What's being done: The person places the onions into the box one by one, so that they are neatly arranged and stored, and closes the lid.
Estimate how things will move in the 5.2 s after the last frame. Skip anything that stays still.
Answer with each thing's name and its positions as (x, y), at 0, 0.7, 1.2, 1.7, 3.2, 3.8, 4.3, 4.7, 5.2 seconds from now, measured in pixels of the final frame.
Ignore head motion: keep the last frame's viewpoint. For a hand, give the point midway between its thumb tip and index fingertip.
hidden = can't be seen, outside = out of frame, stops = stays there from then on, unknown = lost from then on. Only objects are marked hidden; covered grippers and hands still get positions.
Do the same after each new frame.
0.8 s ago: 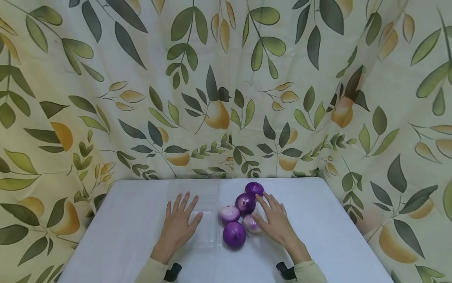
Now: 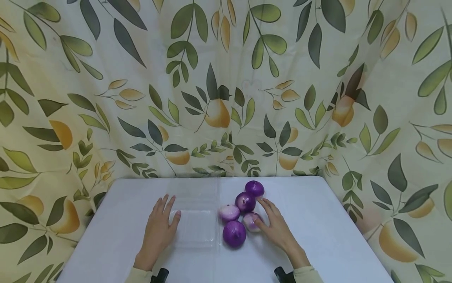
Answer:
pale purple-and-white onion: (253, 222) (253, 222) (253, 222) (253, 222) (253, 221) (255, 222) (258, 217) (259, 214) (256, 212)
left hand: (185, 204) (174, 208) (169, 210) (169, 213) (170, 217) stops
right hand: (264, 208) (262, 212) (262, 213) (261, 215) (258, 217) (260, 218) (264, 214) (264, 211) (262, 208)

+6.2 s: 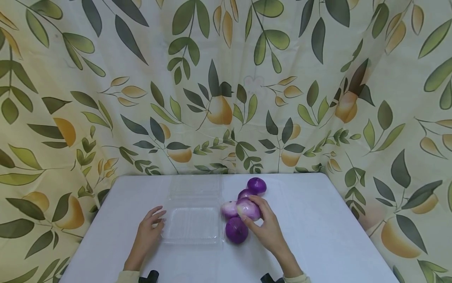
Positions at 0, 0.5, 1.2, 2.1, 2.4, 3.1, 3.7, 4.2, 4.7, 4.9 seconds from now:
pale purple-and-white onion: (249, 210) (236, 211) (222, 216) (203, 217) (198, 216) (192, 213) (186, 213) (180, 213) stops
right hand: (253, 206) (241, 207) (227, 213) (208, 214) (204, 212) (197, 210) (191, 209) (185, 210) stops

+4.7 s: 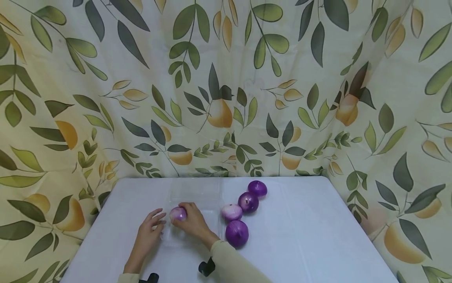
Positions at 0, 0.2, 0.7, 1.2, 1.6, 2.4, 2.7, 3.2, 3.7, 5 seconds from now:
right hand: (184, 212) (184, 213) (184, 212) (184, 213) (185, 212) (187, 211) (188, 210) (190, 210) (191, 214) (205, 209)

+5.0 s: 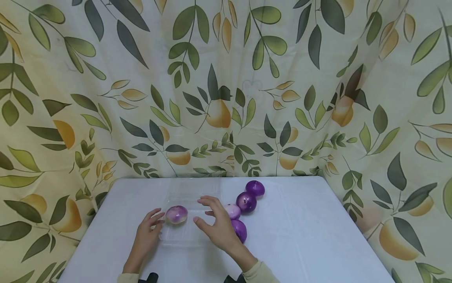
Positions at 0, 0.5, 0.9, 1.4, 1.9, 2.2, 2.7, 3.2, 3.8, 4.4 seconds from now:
right hand: (205, 208) (214, 209) (223, 207) (238, 205) (249, 202) (254, 199) (263, 196) (267, 191) (270, 188) (269, 187)

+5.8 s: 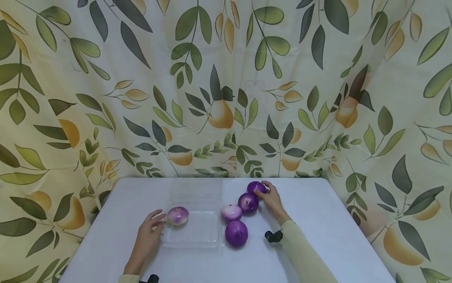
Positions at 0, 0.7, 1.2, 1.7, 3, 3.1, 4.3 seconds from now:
deep purple onion: (256, 189) (257, 189) (260, 190) (266, 190) (269, 189) (269, 189) (259, 191)
right hand: (267, 186) (267, 186) (270, 187) (276, 187) (280, 186) (279, 186) (270, 189)

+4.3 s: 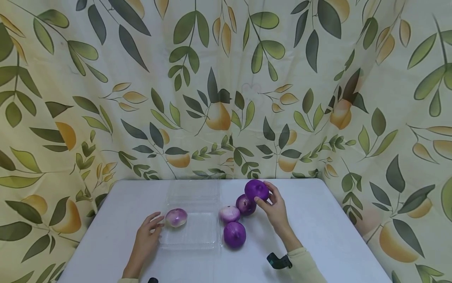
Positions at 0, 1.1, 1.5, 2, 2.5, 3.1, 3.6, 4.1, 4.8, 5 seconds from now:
deep purple onion: (256, 191) (243, 197) (238, 198) (228, 202) (220, 206) (210, 216) (202, 222) (197, 227) (188, 229) (187, 230)
right hand: (267, 189) (254, 197) (249, 198) (239, 201) (231, 205) (220, 213) (214, 219) (207, 224) (198, 225) (196, 225)

